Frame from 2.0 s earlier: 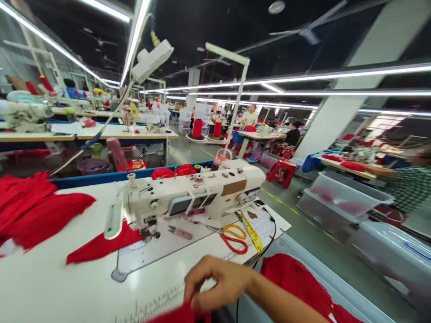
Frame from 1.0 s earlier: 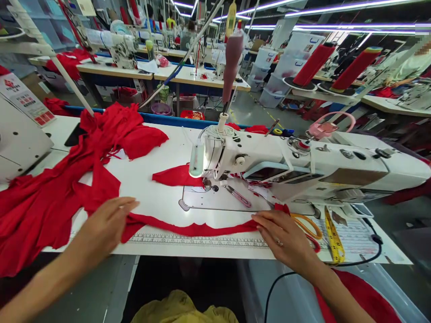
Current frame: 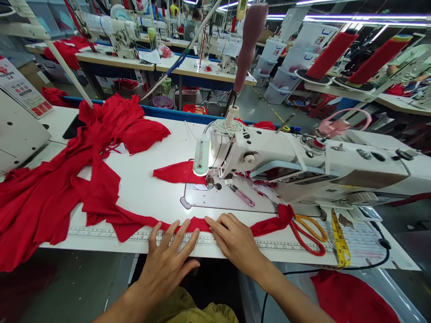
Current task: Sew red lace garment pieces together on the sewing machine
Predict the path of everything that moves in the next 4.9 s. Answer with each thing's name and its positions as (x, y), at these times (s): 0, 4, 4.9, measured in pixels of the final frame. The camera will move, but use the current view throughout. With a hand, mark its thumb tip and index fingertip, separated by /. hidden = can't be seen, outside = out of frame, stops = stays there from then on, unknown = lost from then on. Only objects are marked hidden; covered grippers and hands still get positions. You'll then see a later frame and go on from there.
red lace bra piece with white center: (356, 299) outside (284, 275)
left hand: (201, 257)/(202, 231) (228, 277)/(230, 255) unknown
right hand: (213, 227)/(205, 217) outside unknown

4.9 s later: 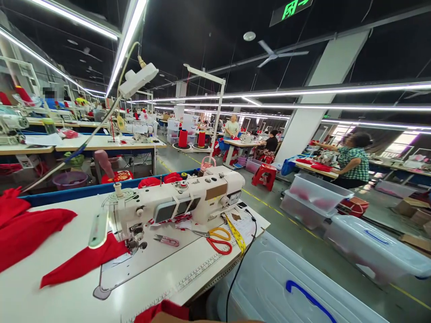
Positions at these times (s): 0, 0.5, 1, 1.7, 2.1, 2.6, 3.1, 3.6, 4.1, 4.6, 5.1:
red lace bra piece with white center: (203, 295) (110, 319) (99, 301) (113, 283) (114, 285) stops

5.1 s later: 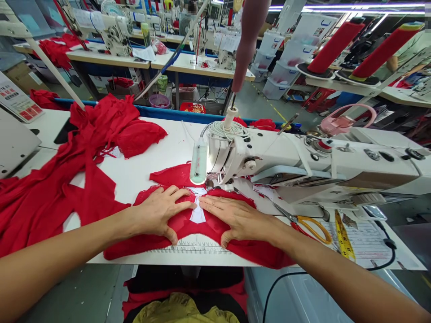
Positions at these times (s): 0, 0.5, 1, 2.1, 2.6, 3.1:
left hand: (178, 242)/(195, 207) (180, 240)/(195, 207) (179, 240)/(195, 206) (181, 242)/(194, 206) (180, 244)/(193, 208) (178, 304)/(185, 286)
right hand: (215, 248)/(198, 204) (216, 245)/(199, 201) (216, 246)/(199, 201) (217, 248)/(199, 201) (216, 248)/(198, 202) (233, 267)/(221, 241)

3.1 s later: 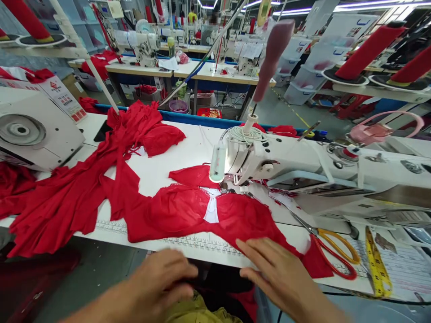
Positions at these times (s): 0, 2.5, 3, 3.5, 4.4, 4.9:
red lace bra piece with white center: (211, 210) outside outside hidden hidden hidden
left hand: (190, 289)/(197, 275) outside outside (223, 287)/(240, 284) (196, 171)/(199, 165) (203, 169)/(199, 175)

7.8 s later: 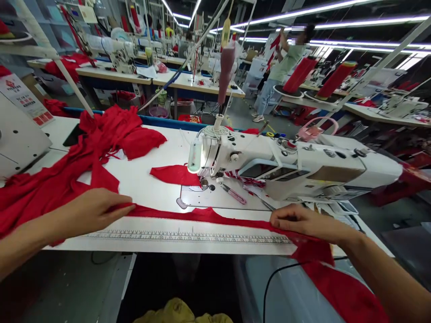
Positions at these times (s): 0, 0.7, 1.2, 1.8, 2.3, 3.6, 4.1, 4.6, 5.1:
left hand: (129, 206)/(115, 211) (189, 228)/(196, 219) (185, 215)/(191, 210) (183, 223)/(189, 210) (179, 225)/(189, 210) (177, 223)/(191, 208) (175, 225)/(190, 209) (162, 236)/(191, 211) (159, 227)/(194, 208)
right hand: (268, 222)/(280, 235) (210, 220)/(202, 217) (203, 215)/(199, 211) (209, 227)/(199, 210) (210, 226)/(201, 212) (214, 230)/(200, 208) (218, 234)/(199, 209) (214, 232)/(198, 210) (234, 226)/(226, 209)

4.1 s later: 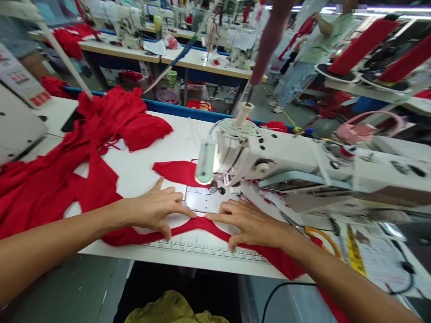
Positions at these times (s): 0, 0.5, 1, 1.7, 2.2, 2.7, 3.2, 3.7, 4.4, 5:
long red fabric band: (200, 223) (201, 225) (204, 221) (206, 228) (205, 238) (204, 235) (207, 238) (209, 238) (214, 239) (208, 230)
scissors with red and yellow handles: (317, 239) (317, 239) (317, 239) (317, 239) (314, 239) (334, 266) (264, 298) (262, 302) (257, 301) (301, 249)
left hand: (176, 236)/(195, 217) (161, 247)/(195, 219) (158, 234)/(199, 216) (228, 260)/(234, 263) (233, 262)/(228, 253) (232, 259)/(224, 240) (237, 264)/(228, 249) (238, 262)/(229, 246) (244, 269)/(228, 268) (231, 251)/(225, 247)
right hand: (225, 250)/(205, 218) (221, 248)/(204, 219) (247, 246)/(238, 223) (252, 254)/(252, 265) (323, 251)/(312, 235) (324, 266)/(324, 267) (248, 308)/(262, 294) (247, 304)/(269, 315) (242, 303)/(265, 319) (294, 252)/(302, 253)

